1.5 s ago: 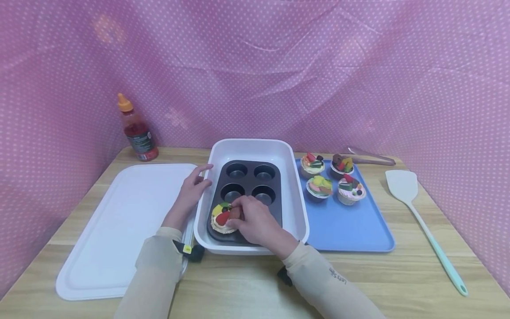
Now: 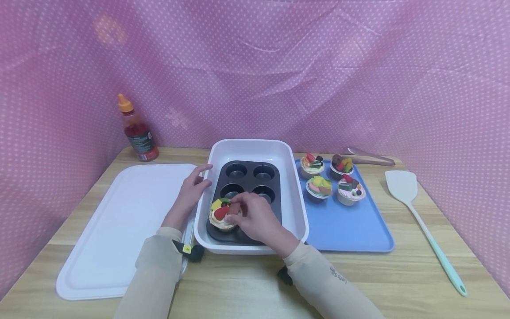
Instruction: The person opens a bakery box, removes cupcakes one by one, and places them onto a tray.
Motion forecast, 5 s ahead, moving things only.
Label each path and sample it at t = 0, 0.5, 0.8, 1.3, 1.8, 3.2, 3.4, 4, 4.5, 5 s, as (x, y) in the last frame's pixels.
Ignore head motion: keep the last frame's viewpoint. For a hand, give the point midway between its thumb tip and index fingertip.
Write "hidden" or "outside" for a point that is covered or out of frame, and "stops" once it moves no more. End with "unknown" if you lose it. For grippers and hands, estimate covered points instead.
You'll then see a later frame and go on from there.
cream cupcake with strawberry and yellow fruit topping: (225, 214) (234, 209) (244, 198) (275, 182) (305, 178) (331, 206) (331, 208) (332, 212) (331, 217) (330, 218)
right hand: (225, 211) (233, 204) (245, 194) (278, 178) (307, 174) (332, 199) (332, 201) (332, 206) (331, 209) (330, 210)

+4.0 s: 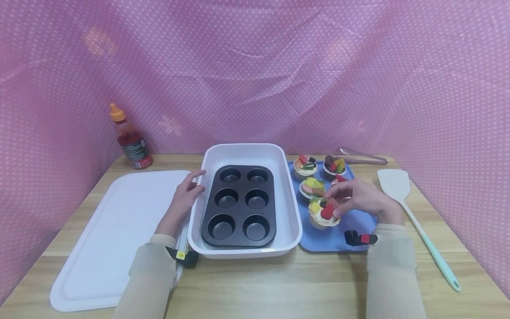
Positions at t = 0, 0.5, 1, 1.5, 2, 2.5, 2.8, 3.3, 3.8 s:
right hand: (325, 207) (324, 209) (324, 211) (323, 211) (322, 209) (325, 206) (325, 202) (321, 198) (316, 193)

